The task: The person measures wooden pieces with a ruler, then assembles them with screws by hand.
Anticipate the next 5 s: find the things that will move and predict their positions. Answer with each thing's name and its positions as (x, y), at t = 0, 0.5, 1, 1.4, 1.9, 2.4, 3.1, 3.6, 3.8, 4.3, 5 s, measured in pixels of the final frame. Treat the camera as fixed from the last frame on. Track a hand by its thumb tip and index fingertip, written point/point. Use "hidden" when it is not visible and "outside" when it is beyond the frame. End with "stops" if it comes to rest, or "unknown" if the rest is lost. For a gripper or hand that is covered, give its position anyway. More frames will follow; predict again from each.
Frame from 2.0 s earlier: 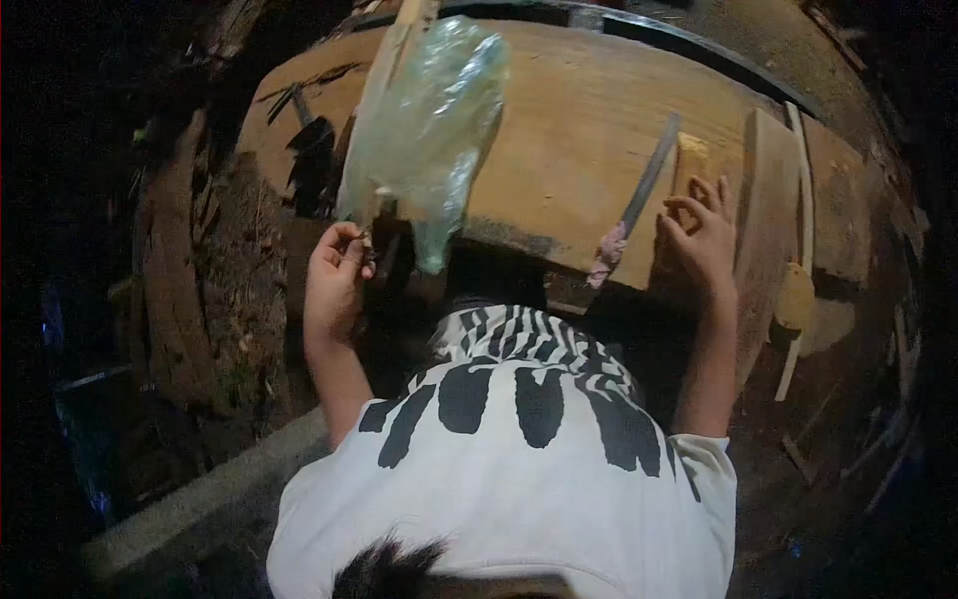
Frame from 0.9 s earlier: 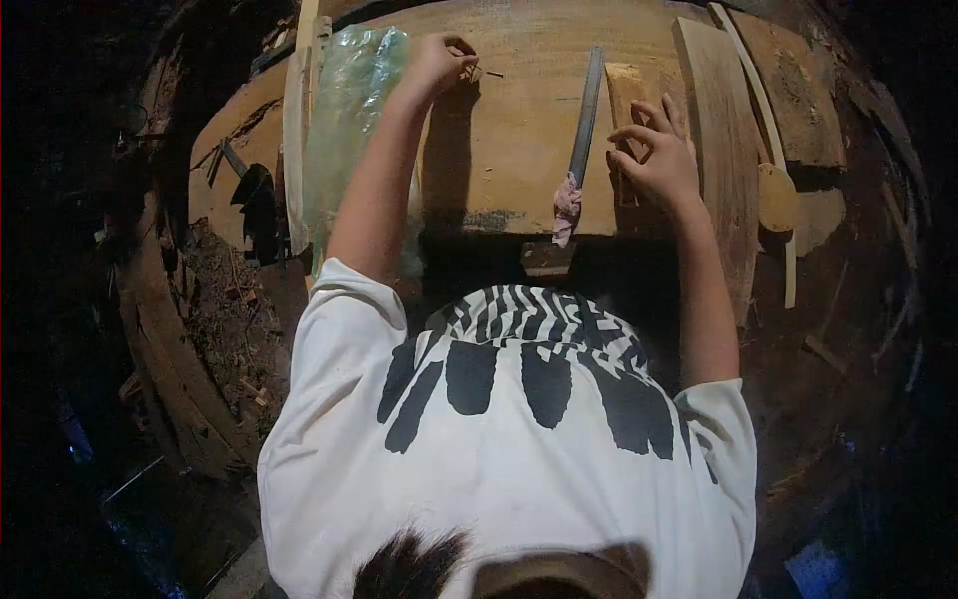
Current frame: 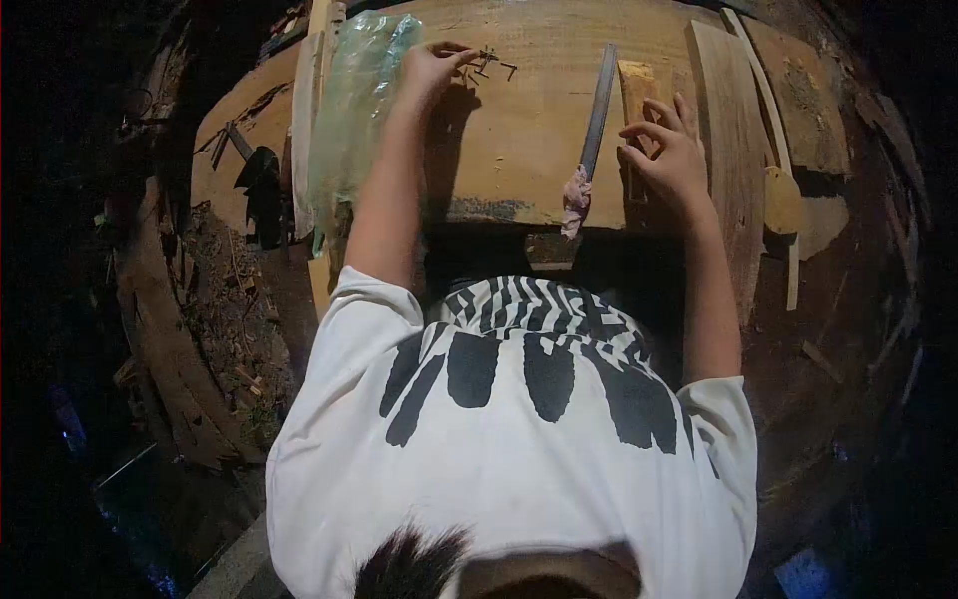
green plastic bag: (356, 108) (333, 106) (291, 121) (293, 107) (311, 29) (213, 114) (217, 146) (235, 156) stops
left hand: (477, 52)/(466, 49) (411, 65)/(401, 58) (338, 74)/(336, 72) (343, 94)/(296, 80) (270, 50)/(254, 34) (183, 82)/(174, 82) (198, 121)/(175, 123) (421, 164)/(395, 169) (437, 162)/(418, 170) (446, 158)/(426, 169) (451, 160)/(432, 168)
right hand: (628, 150)/(632, 134) (629, 150)/(630, 133) (627, 147)/(630, 133) (627, 147)/(630, 134) (631, 147)/(632, 134) (627, 147)/(629, 134) (627, 147)/(630, 134) (627, 150)/(632, 135) (628, 149)/(627, 136) (625, 148)/(629, 134) (617, 146)/(623, 113)

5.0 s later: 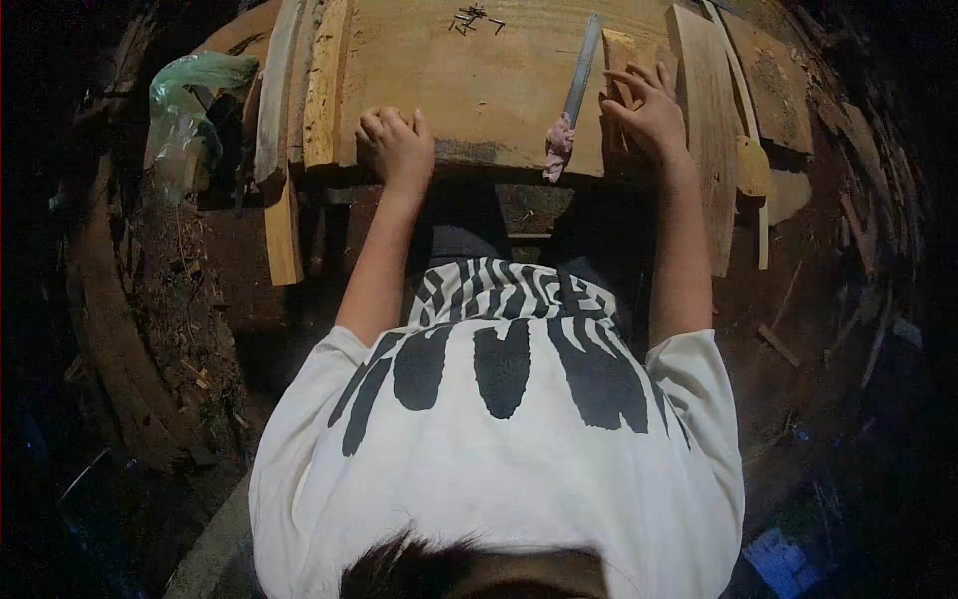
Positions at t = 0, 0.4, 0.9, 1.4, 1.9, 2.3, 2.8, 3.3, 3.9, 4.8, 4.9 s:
metal blade with pink cloth handle: (575, 99) (575, 99) (575, 99) (572, 97) (448, 79) (349, 84) (349, 71) stops
long wood piece with rough splintered edge: (325, 75) (325, 75) (325, 75) (325, 75) (325, 75) (325, 75) (325, 75) (325, 75) (329, 46) (515, 64) (513, 65)
left hand: (420, 112)/(397, 122) (426, 112)/(403, 117) (438, 107)/(421, 112) (578, 138)/(551, 119) (425, 138)/(408, 135) (337, 105)/(319, 113) (300, 103)/(250, 123) (345, 100)/(306, 103) (338, 95)/(310, 91) (420, 101)/(423, 60) (419, 99)/(421, 59)
right hand: (604, 104)/(610, 73) (605, 104)/(614, 72) (636, 101)/(632, 76) (621, 117)/(659, 105) (618, 138)/(639, 119) (617, 136)/(636, 115) (617, 140)/(636, 116) (616, 139)/(635, 113) (613, 140)/(637, 117) (606, 135)/(655, 115) (609, 132)/(660, 115)

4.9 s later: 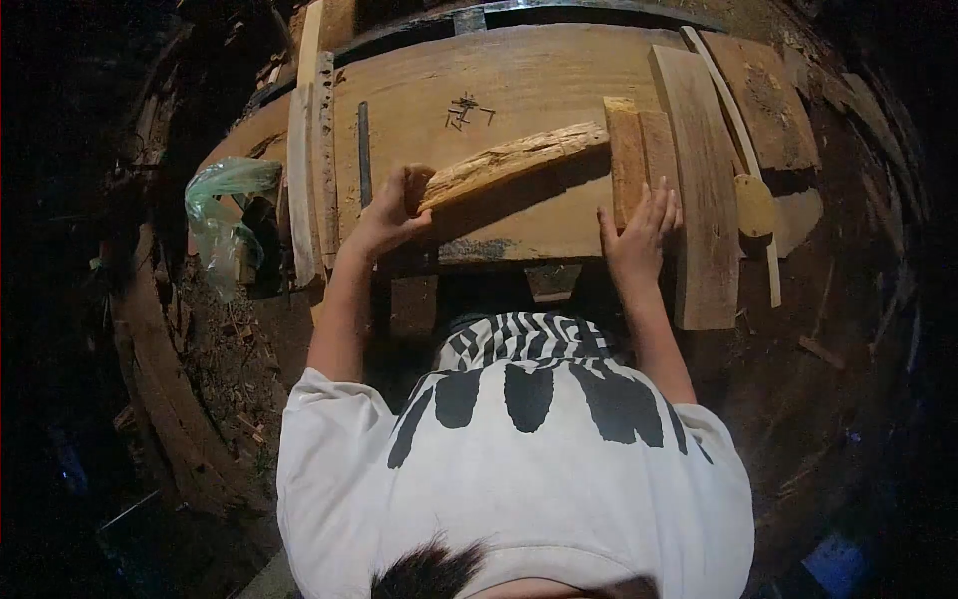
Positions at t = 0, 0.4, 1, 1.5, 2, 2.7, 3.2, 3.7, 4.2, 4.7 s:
long wood piece with rough splintered edge: (506, 162) (498, 181) (532, 177) (514, 174) stops
short flat yellowish wood slat: (626, 165) (648, 157) (680, 158) (613, 165) (589, 205) (632, 224) (503, 182) (405, 182) (408, 183) (398, 183)
left hand: (428, 210)/(422, 172) (414, 225)/(416, 183) (436, 190)/(429, 163) (380, 224)/(392, 218) (384, 196)/(383, 194) (395, 190)/(386, 185) (398, 187)/(392, 188) (398, 192)/(389, 191) stops
right hand: (604, 210)/(651, 183) (644, 192)/(661, 189) (689, 206)/(673, 203) (609, 218)/(607, 198) (617, 262)/(606, 228) (627, 234)/(634, 225) (524, 235)/(525, 199) (434, 228)/(434, 204) (437, 225)/(437, 208) (429, 234)/(429, 209)

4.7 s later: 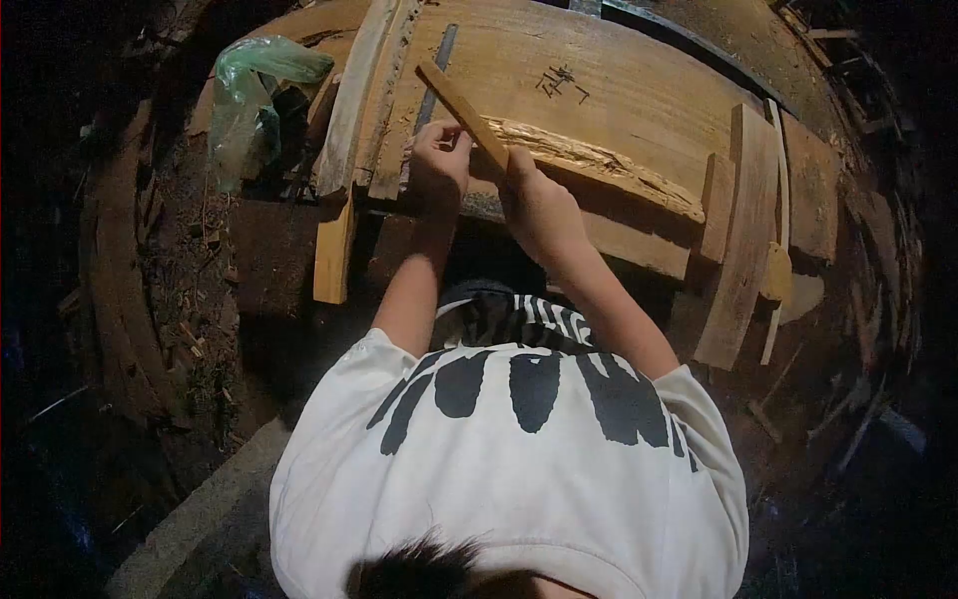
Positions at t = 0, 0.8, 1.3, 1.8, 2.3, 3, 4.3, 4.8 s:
short flat yellowish wood slat: (472, 123) (641, 155) (640, 152) (643, 152) (644, 151) (552, 141) (507, 134) (510, 139)
single dark screw: (582, 100) (582, 100) (585, 92) (469, 134) (469, 117) (482, 132) hidden hidden
left hand: (464, 132)/(461, 130) (507, 116)/(502, 105) (587, 100)/(574, 92) (472, 137)/(467, 133) (476, 134)/(466, 110) (481, 135)/(453, 112) (478, 125)/(464, 132) (479, 127)/(466, 126)
right hand: (503, 186)/(513, 161) (601, 199)/(611, 192) (613, 199)/(625, 191) (612, 197)/(627, 185) (614, 193)/(628, 184) (569, 220)/(590, 174) (529, 208)/(543, 170) (530, 210)/(544, 173)

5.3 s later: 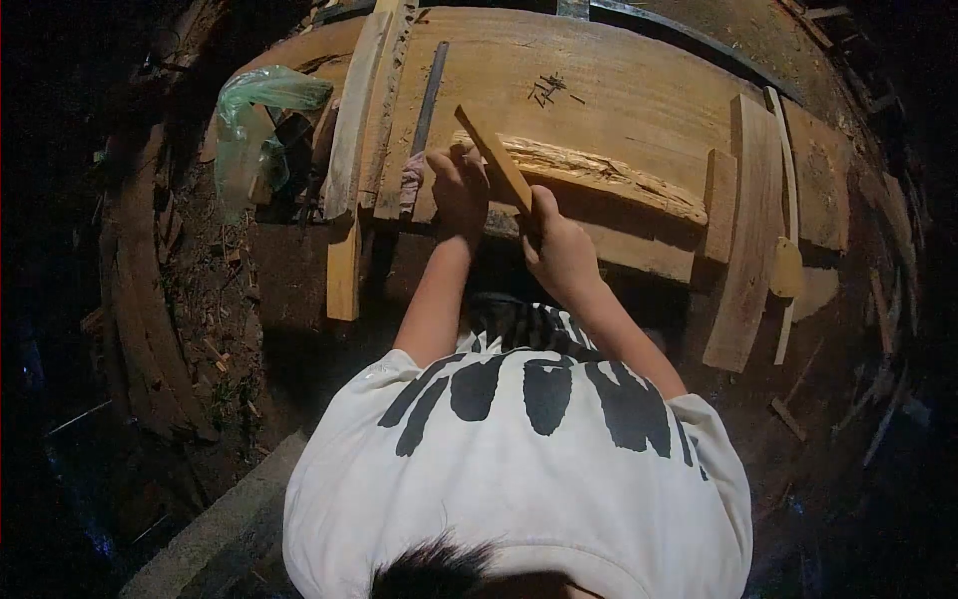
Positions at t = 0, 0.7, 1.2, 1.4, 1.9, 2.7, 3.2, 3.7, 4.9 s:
short flat yellowish wood slat: (498, 162) (515, 148) (526, 147) (534, 144) (549, 143) (549, 145) (506, 149) (499, 157) (502, 159)
left hand: (461, 143)/(458, 155) (465, 150)/(457, 149) (471, 146)/(468, 141) (467, 142)/(459, 132) (474, 135)/(466, 138) (474, 135)/(460, 127) (460, 133)/(451, 134) (473, 138)/(455, 136) (452, 137)/(452, 150)
right hand: (525, 235)/(535, 192) (542, 206)/(551, 164) (548, 210)/(558, 169) (551, 208)/(563, 169) (558, 203)/(566, 172) (555, 205)/(567, 170) (533, 217)/(544, 179) stops

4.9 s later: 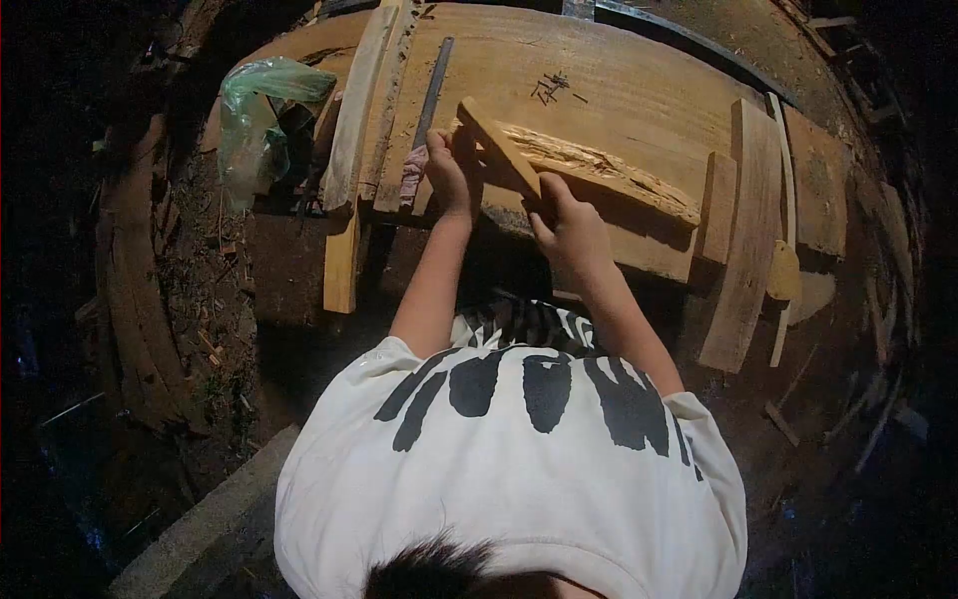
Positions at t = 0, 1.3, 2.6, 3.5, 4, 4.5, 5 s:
short flat yellowish wood slat: (503, 153) (502, 151) (499, 150) (505, 147) (503, 154) (500, 158) (640, 162)
left hand: (454, 131)/(453, 143) (467, 136)/(460, 133) (458, 127)/(455, 138) (468, 129)/(458, 137) (454, 128)/(449, 139) (446, 131)/(449, 132) (512, 536)/(647, 423)
right hand: (534, 213)/(543, 174) (532, 218)/(540, 180) (528, 213)/(540, 175) (533, 206)/(544, 172) (533, 212)/(542, 176) (530, 211)/(542, 178) (612, 217)/(633, 195)

